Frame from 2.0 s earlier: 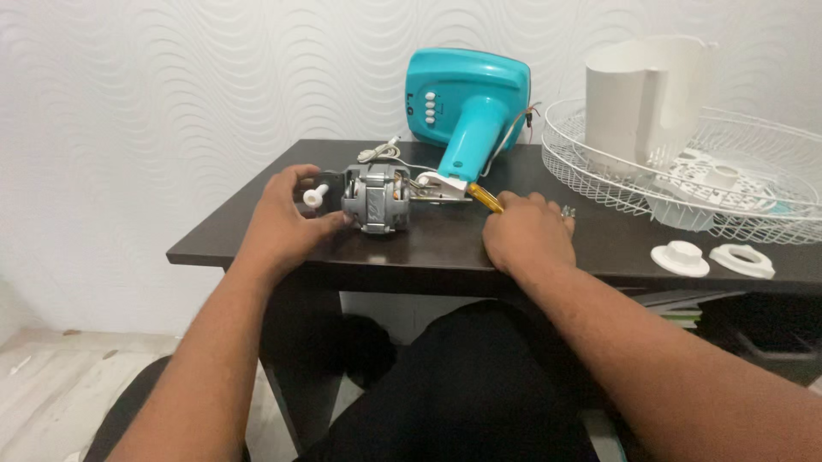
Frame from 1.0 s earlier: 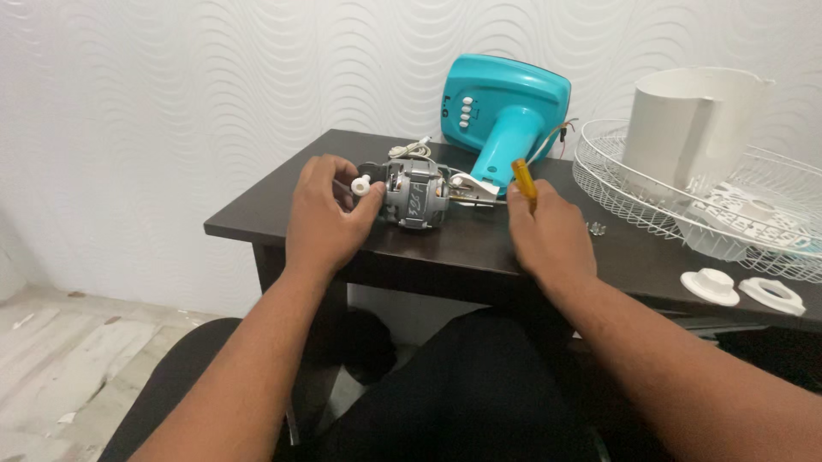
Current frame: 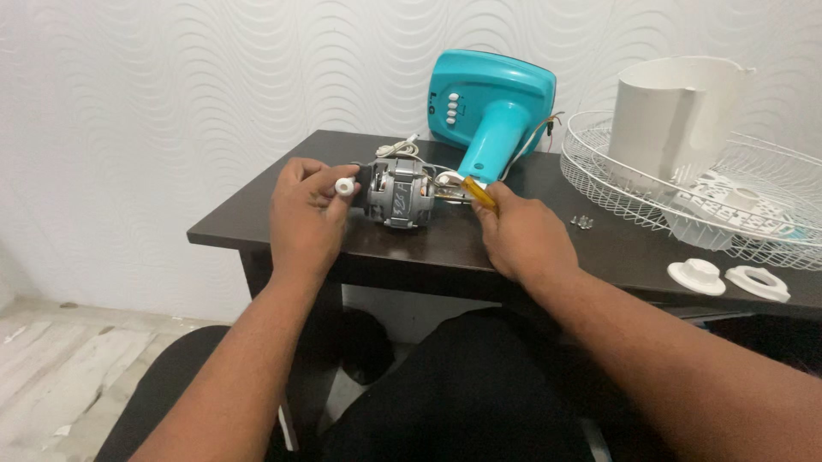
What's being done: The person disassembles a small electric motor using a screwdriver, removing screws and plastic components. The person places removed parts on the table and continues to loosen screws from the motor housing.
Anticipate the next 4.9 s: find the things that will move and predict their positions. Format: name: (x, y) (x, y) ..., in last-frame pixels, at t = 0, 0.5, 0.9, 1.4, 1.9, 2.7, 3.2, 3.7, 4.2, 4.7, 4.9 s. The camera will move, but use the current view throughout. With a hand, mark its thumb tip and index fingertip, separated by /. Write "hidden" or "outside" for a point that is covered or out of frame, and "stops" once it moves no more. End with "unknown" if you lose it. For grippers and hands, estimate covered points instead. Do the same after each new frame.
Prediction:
grey metal fan motor: (399, 193) (397, 192) (398, 191) (401, 190) (402, 181) (401, 181) (400, 180) (400, 178) (403, 175) (401, 175) (410, 173)
white knob pin with black plate: (347, 187) (329, 188) (297, 178) (344, 174) (351, 194) (356, 200) (358, 198) (371, 193) (370, 187) (385, 202) (403, 190)
left hand: (353, 185)/(355, 172) (344, 180)/(339, 166) (292, 170)/(303, 172) (343, 172)/(358, 173) (325, 173)/(355, 170) (282, 170)/(360, 179) (310, 174)/(356, 166) (326, 164)/(367, 171) (311, 153)/(371, 169) (386, 196)/(395, 194) (401, 185)/(398, 184)
right hand: (478, 203)/(490, 191) (475, 203)/(487, 200) (477, 201)/(489, 193) (471, 201)/(485, 204) (471, 198)/(488, 209) (465, 201)/(492, 224) (468, 201)/(491, 226) (465, 199)/(485, 214) stops

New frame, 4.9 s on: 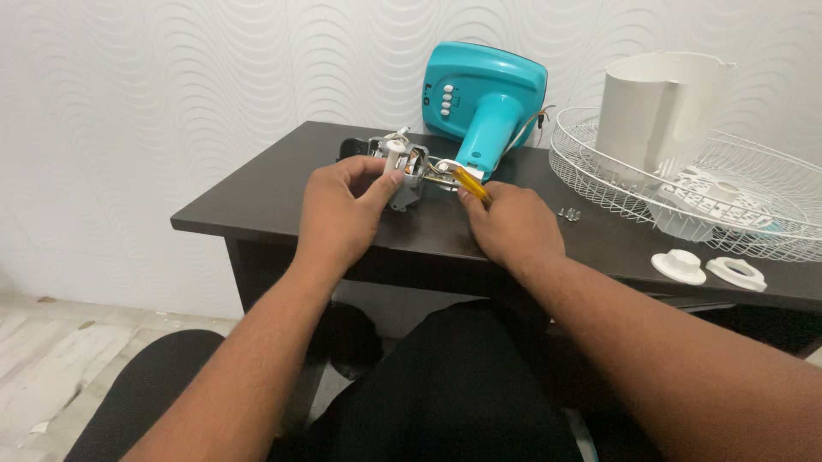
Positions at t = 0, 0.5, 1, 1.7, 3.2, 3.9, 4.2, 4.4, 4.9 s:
white knob pin with black plate: (399, 180) (360, 183) (378, 188) (368, 191) (360, 208) (383, 213) (388, 213) (387, 212) (374, 207)
left hand: (398, 175)/(395, 174) (364, 184)/(374, 180) (374, 185)/(373, 184) (371, 192)/(364, 189) (364, 202)/(351, 194) (388, 236)/(382, 206) (391, 233)/(380, 210) (392, 232)/(382, 206) (379, 231)/(368, 178)

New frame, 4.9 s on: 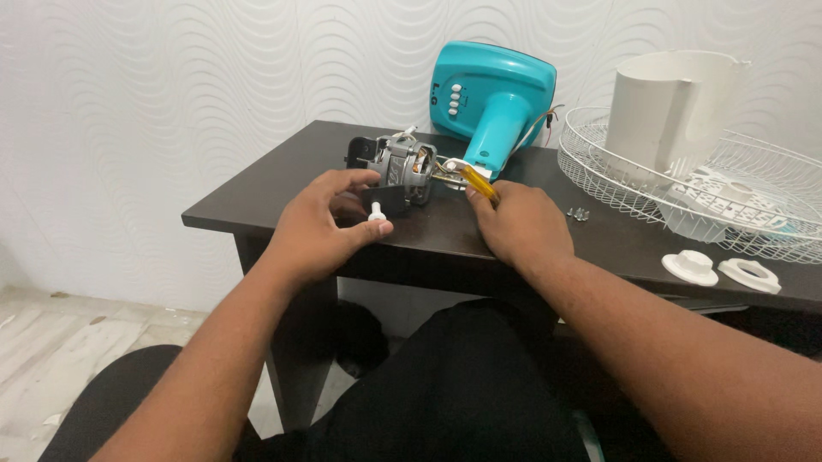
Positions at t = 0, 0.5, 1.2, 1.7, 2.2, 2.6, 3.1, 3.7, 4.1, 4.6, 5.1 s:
yellow-handled screwdriver: (480, 184) (482, 183) (478, 192) (492, 195) (602, 194) (647, 196) (642, 185) (524, 130) (483, 153) stops
white knob pin with black plate: (381, 205) (415, 212) (435, 211) (449, 212) (545, 209) (617, 223) (615, 223) (624, 218) stops
left hand: (385, 230)/(374, 177) (419, 245)/(421, 191) (428, 258)/(443, 215) (445, 263)/(435, 202) (444, 263)/(435, 226) (434, 280)/(436, 231) (436, 279)/(441, 229) (445, 276)/(448, 223) (389, 145)/(356, 120) (362, 129)/(371, 145) (331, 142)/(349, 153)
right hand: (472, 191)/(491, 210) (473, 190)/(488, 203) (459, 206)/(479, 228) (475, 223)/(480, 223) (570, 219)/(579, 225) (643, 227)/(674, 218) (634, 217)/(658, 202) (503, 136)/(486, 169) (467, 157)/(464, 190) (450, 169)/(460, 190) (455, 173)/(478, 180)

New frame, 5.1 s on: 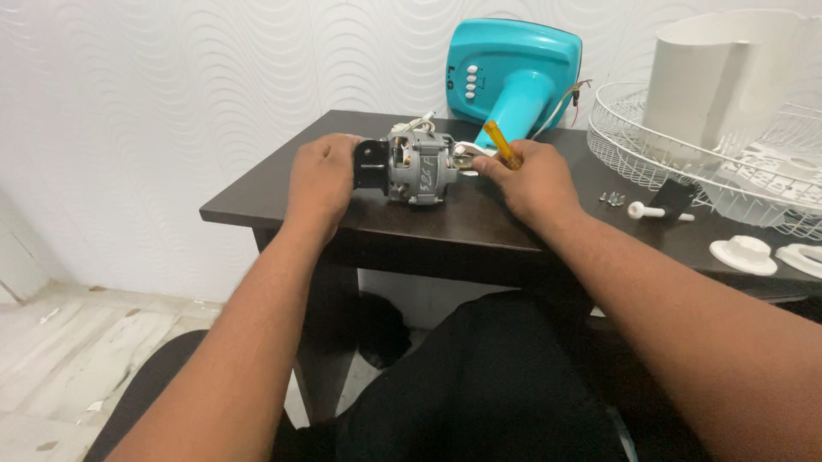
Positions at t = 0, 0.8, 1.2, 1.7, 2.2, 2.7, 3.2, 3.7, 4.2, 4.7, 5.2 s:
grey metal fan motor: (416, 168) (428, 176) (428, 178) (430, 181) (434, 181) (420, 177) (411, 174) (402, 166) (405, 164) (411, 166) (409, 159)
yellow-handled screwdriver: (502, 146) (511, 137) (513, 140) (504, 144) (500, 149) (497, 150) (496, 153) (477, 167) (463, 175) (463, 179) (459, 185)
left hand: (347, 136)/(365, 148) (366, 180)/(374, 162) (369, 174)/(377, 167) (356, 140)/(380, 166) (395, 161)/(394, 184) (396, 173)/(379, 163) (380, 167)/(343, 135) (360, 144)/(351, 164) (374, 150)/(367, 165) (387, 105)/(371, 147) (383, 123)/(379, 147)
right hand: (475, 165)/(499, 172) (491, 156)/(501, 161) (494, 160)/(500, 163) (490, 161)/(497, 166) (490, 163)/(501, 173) (487, 162)/(497, 179) (484, 162)/(494, 185) (459, 179)/(476, 208) (445, 187)/(463, 217) (451, 202)/(455, 217) (450, 215)/(461, 220)

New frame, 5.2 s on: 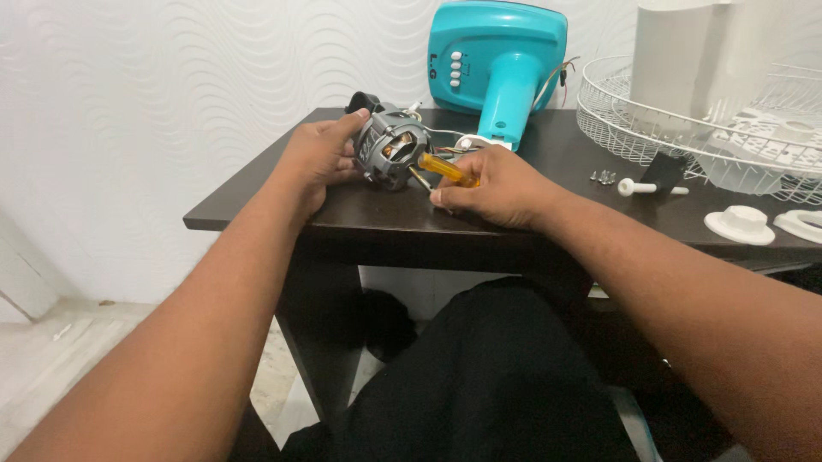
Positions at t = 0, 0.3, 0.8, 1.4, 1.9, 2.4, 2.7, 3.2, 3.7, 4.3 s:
yellow-handled screwdriver: (446, 169) (445, 170) (461, 153) (463, 148) (464, 141) (465, 142) (465, 142) (464, 142) (464, 141) (456, 142)
left hand: (364, 111)/(364, 136) (350, 123)/(358, 125) (356, 158)/(360, 115) (363, 164)/(362, 118) (359, 170)/(360, 132) (351, 176)/(363, 131) (347, 179)/(363, 131) (355, 174)/(363, 128) (349, 177)/(362, 130) (349, 179)/(363, 132)
right hand: (438, 200)/(451, 205) (438, 190)/(452, 186) (454, 177)/(478, 165) (453, 161)/(470, 165) (454, 153)/(466, 155) (454, 154)/(470, 160) (454, 153)/(471, 163) (454, 155)/(470, 163) (448, 150)/(475, 174) (429, 151)/(460, 171)

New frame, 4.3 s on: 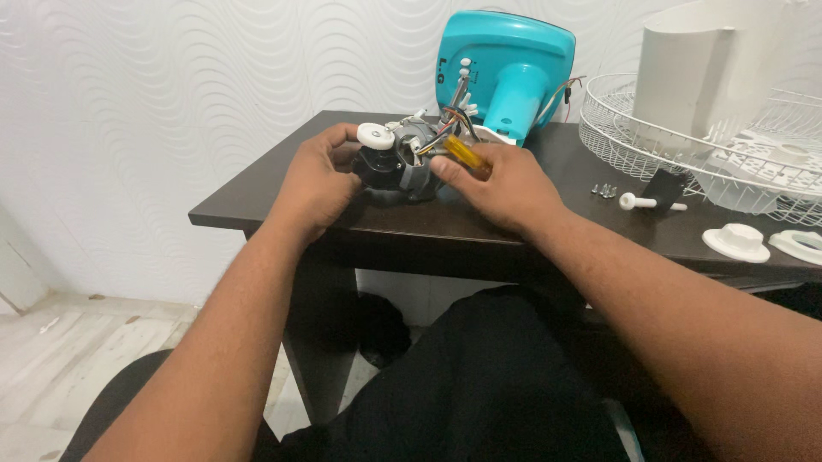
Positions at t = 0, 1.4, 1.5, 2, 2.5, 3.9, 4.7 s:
yellow-handled screwdriver: (466, 154) (470, 153) (469, 153) (471, 153) (470, 154) (563, 142) (466, 146)
left hand: (359, 185)/(375, 140) (417, 187)/(379, 142) (417, 187)/(378, 143) (418, 188)/(384, 143) (416, 188)/(383, 140) (410, 177)/(379, 127) (390, 189)/(385, 127)
right hand: (440, 161)/(468, 182) (436, 171)/(469, 176) (437, 171)/(468, 176) (438, 171)/(464, 172) (437, 169)/(467, 181) (548, 118)/(516, 152) (429, 147)/(430, 136)

